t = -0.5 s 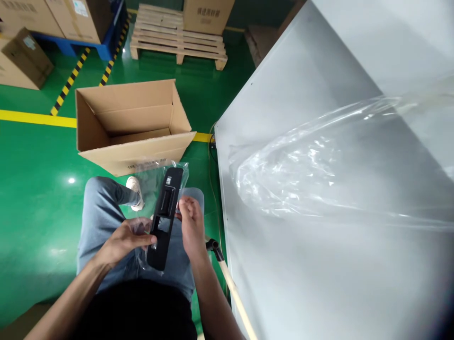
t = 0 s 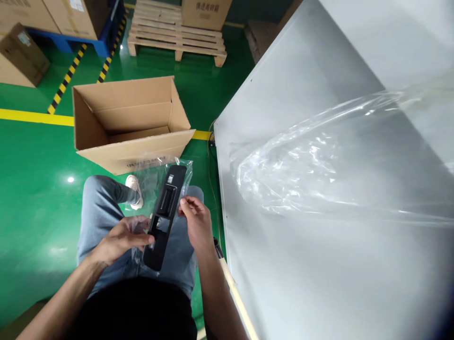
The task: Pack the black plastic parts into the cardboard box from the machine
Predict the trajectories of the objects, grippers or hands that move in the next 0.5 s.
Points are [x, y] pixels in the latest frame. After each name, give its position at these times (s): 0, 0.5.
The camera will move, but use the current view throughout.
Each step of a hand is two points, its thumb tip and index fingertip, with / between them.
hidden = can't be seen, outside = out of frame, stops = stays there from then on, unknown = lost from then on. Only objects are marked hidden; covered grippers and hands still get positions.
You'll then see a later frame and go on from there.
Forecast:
black plastic panel in clear bag: [165, 216] [156, 208]
left hand: [156, 239]/[152, 230] [150, 228]/[151, 220]
right hand: [181, 196]/[181, 201] [178, 199]/[174, 194]

